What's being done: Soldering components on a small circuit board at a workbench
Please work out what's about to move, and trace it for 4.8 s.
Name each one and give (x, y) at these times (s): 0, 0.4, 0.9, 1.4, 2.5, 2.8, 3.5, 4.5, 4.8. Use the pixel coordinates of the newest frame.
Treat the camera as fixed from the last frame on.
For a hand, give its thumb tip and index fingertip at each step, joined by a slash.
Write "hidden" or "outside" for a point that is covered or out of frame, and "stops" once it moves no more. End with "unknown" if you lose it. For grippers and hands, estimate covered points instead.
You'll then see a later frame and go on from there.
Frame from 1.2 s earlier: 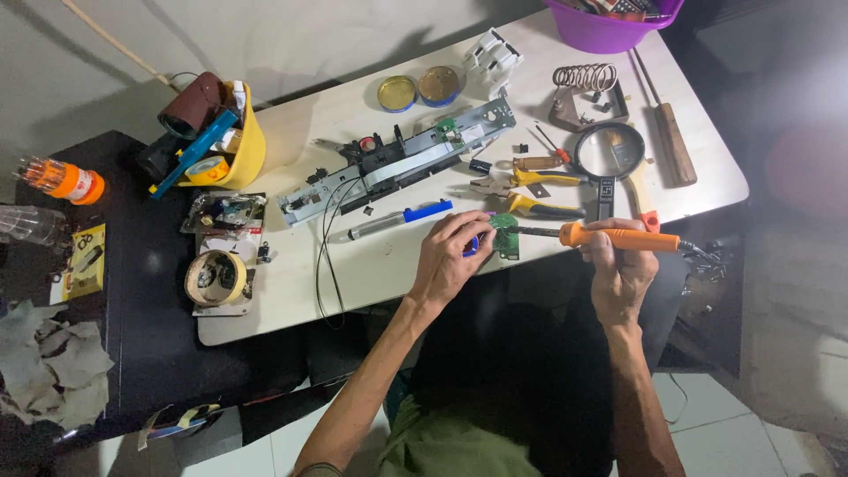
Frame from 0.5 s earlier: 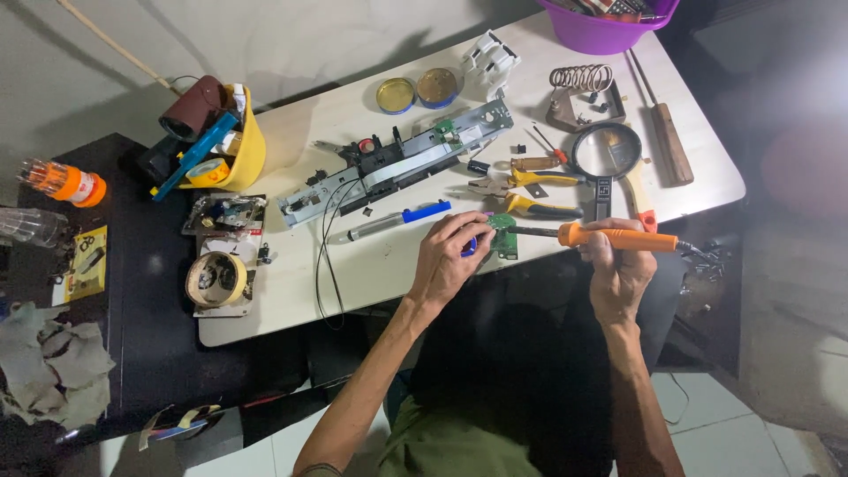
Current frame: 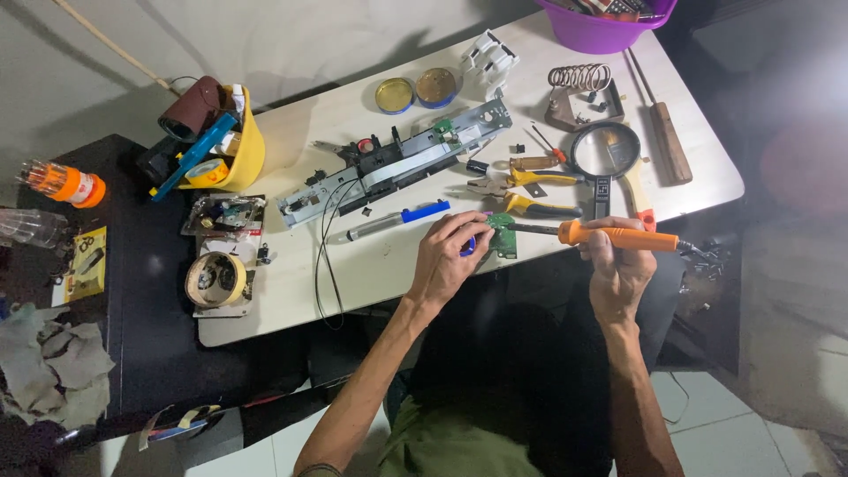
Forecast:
orange soldering iron: (599, 236) (595, 236) (594, 236) (599, 238) (593, 237) (597, 237) (600, 237) (532, 209) (515, 213)
right hand: (596, 229)/(588, 224) (592, 230)/(585, 226) (593, 232)/(586, 227) (597, 233)/(589, 227) (590, 232)/(584, 228) (595, 234)/(587, 226) (598, 233)/(590, 225) (513, 232)/(518, 220) (501, 231)/(505, 220)

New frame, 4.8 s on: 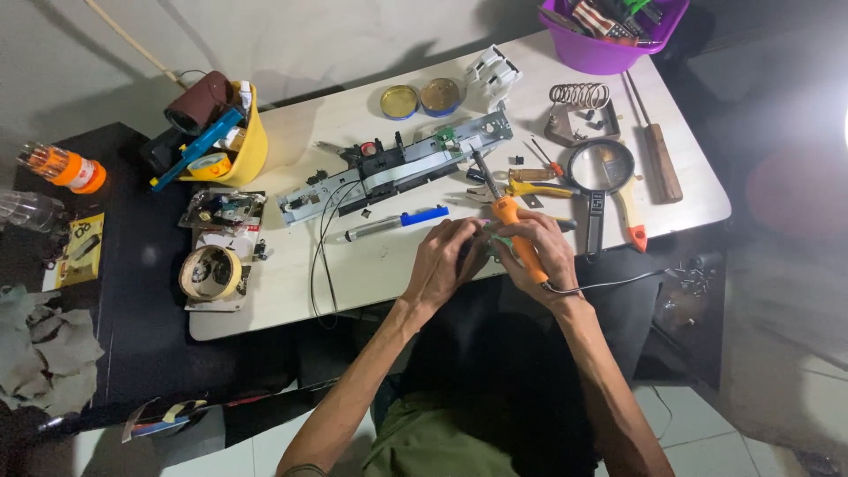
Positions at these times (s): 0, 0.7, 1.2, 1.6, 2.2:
orange soldering iron: (511, 224) (510, 223) (516, 222) (598, 233) (609, 256)
right hand: (497, 241)/(501, 230) (500, 240)/(500, 233) (508, 237)/(505, 229) (592, 239)/(605, 212) (620, 257)/(605, 242)

